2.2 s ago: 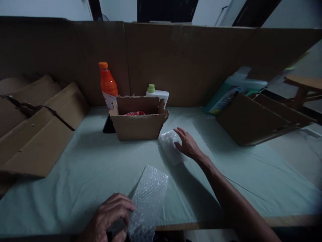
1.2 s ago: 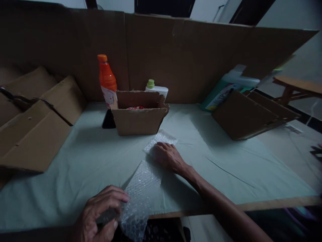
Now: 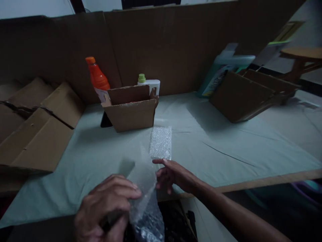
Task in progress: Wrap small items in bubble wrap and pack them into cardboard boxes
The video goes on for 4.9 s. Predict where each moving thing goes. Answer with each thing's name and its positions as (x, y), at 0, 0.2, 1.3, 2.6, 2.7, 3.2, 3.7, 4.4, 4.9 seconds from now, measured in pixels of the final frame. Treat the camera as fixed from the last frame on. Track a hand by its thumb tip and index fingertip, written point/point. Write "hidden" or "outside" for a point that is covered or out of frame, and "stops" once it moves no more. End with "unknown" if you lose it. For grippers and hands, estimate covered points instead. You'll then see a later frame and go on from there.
long bubble wrap sheet: (145, 198) (152, 199) (158, 169) (160, 152) (159, 153) (157, 150) (161, 144) (159, 142) (158, 144)
left hand: (125, 206)/(136, 214) (139, 225)/(150, 235) (146, 198)/(153, 202) (153, 180)/(162, 168) (148, 179)/(159, 168) (149, 171)/(155, 170) (153, 148)/(155, 134) (148, 162)/(155, 150) (147, 164)/(155, 151)
right hand: (161, 159)/(151, 164) (157, 169)/(150, 184) (161, 151)/(161, 149) (164, 139)/(165, 125) (163, 139)/(163, 128) (159, 149)/(155, 145) (174, 141)/(169, 138) (162, 154)/(160, 157) (162, 158)/(161, 160)

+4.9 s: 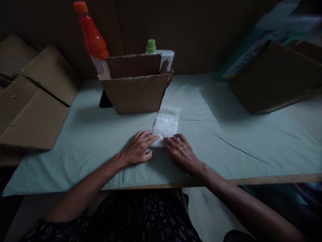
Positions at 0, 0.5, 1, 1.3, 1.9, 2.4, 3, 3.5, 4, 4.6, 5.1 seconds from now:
long bubble wrap sheet: (164, 130) (165, 141) (165, 140) (163, 138) (163, 147) (161, 145) (159, 150) (164, 141) (202, 122) (148, 104) (153, 109)
cardboard box with red patterned packet: (136, 86) (136, 86) (136, 86) (136, 86) (136, 86) (136, 86) (136, 86) (136, 86) (138, 95) (127, 116) (119, 113)
left hand: (150, 150)/(160, 138) (156, 150)/(159, 147) (155, 143)/(156, 137) (155, 142)/(155, 135) (154, 148)/(156, 138) (152, 144)/(152, 133) (153, 150)/(153, 143) (134, 107)/(132, 88) (116, 105)/(127, 106) (115, 139)/(129, 138) (110, 140)/(118, 135)
right hand: (168, 145)/(165, 148) (171, 154)/(168, 145) (174, 147)/(175, 138) (171, 153)/(166, 145) (171, 147)/(168, 142) (166, 147)/(168, 141) (169, 148)/(166, 132) (172, 137)/(172, 140) (216, 117)/(211, 114) (149, 100)/(154, 102) unknown

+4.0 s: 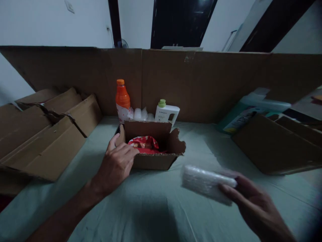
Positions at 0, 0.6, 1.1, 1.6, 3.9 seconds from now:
long bubble wrap sheet: (207, 184) (156, 153) (160, 156) (160, 156) hidden
cardboard box with red patterned packet: (150, 148) (136, 169) (125, 164) (137, 169) outside
left hand: (132, 154)/(139, 156) (128, 195)/(141, 194) (124, 195)/(132, 192) unknown
right hand: (219, 184)/(214, 176) (158, 150)/(162, 153) unknown

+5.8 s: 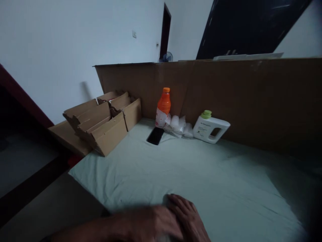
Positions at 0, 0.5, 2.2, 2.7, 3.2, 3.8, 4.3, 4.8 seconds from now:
cardboard box with red and clear packets: (107, 133) (110, 133) (187, 165) (187, 167) (188, 169) (169, 155) (182, 146) (184, 146)
bubble wrap strip: hidden hidden hidden (184, 124) (199, 115) (231, 175) (231, 177) (227, 204)

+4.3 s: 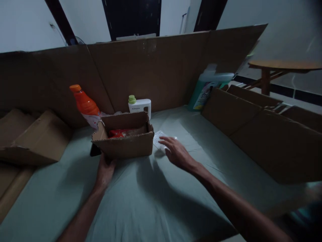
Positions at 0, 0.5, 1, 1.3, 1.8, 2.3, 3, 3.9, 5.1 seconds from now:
cardboard box with red and clear packets: (124, 138) (125, 137) (126, 137) (130, 133) (130, 123) stops
bubble wrap strip: (161, 141) (166, 162) (169, 173) (169, 173) (169, 173) (167, 186) (138, 183) (135, 179) (129, 201)
left hand: (116, 158)/(111, 147) (111, 178)/(104, 167) (113, 165)/(104, 152) (120, 154)/(111, 141) (120, 156)/(112, 143) (154, 177)/(151, 167) (128, 164)/(130, 165) (125, 205)/(123, 185) (120, 234)/(125, 217)
right hand: (165, 149)/(155, 142) (172, 179)/(165, 165) (155, 155)/(154, 143) (148, 144)/(147, 137) (156, 140)/(155, 135) (184, 226)/(173, 206) (145, 229)/(143, 233) (142, 203)/(140, 191) (142, 219)/(134, 212)

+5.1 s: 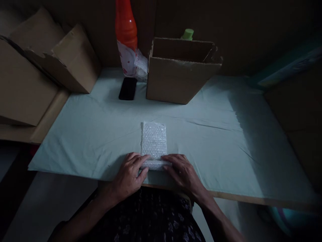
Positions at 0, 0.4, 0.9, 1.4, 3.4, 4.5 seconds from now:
cardboard box with red and clear packets: (179, 73) (179, 73) (179, 73) (179, 73) (181, 133) (178, 126)
bubble wrap strip: (154, 148) (155, 144) (156, 146) (152, 157) (187, 123) (158, 141)
left hand: (146, 165)/(152, 156) (148, 161)/(151, 148) (146, 151)/(145, 141) (145, 158)/(138, 141) (138, 149)/(149, 148) (130, 151)/(132, 138)
right hand: (166, 164)/(160, 157) (163, 163)/(158, 154) (161, 161)/(157, 151) (158, 163)/(154, 155) (200, 118)/(198, 114) (165, 103)/(162, 106)

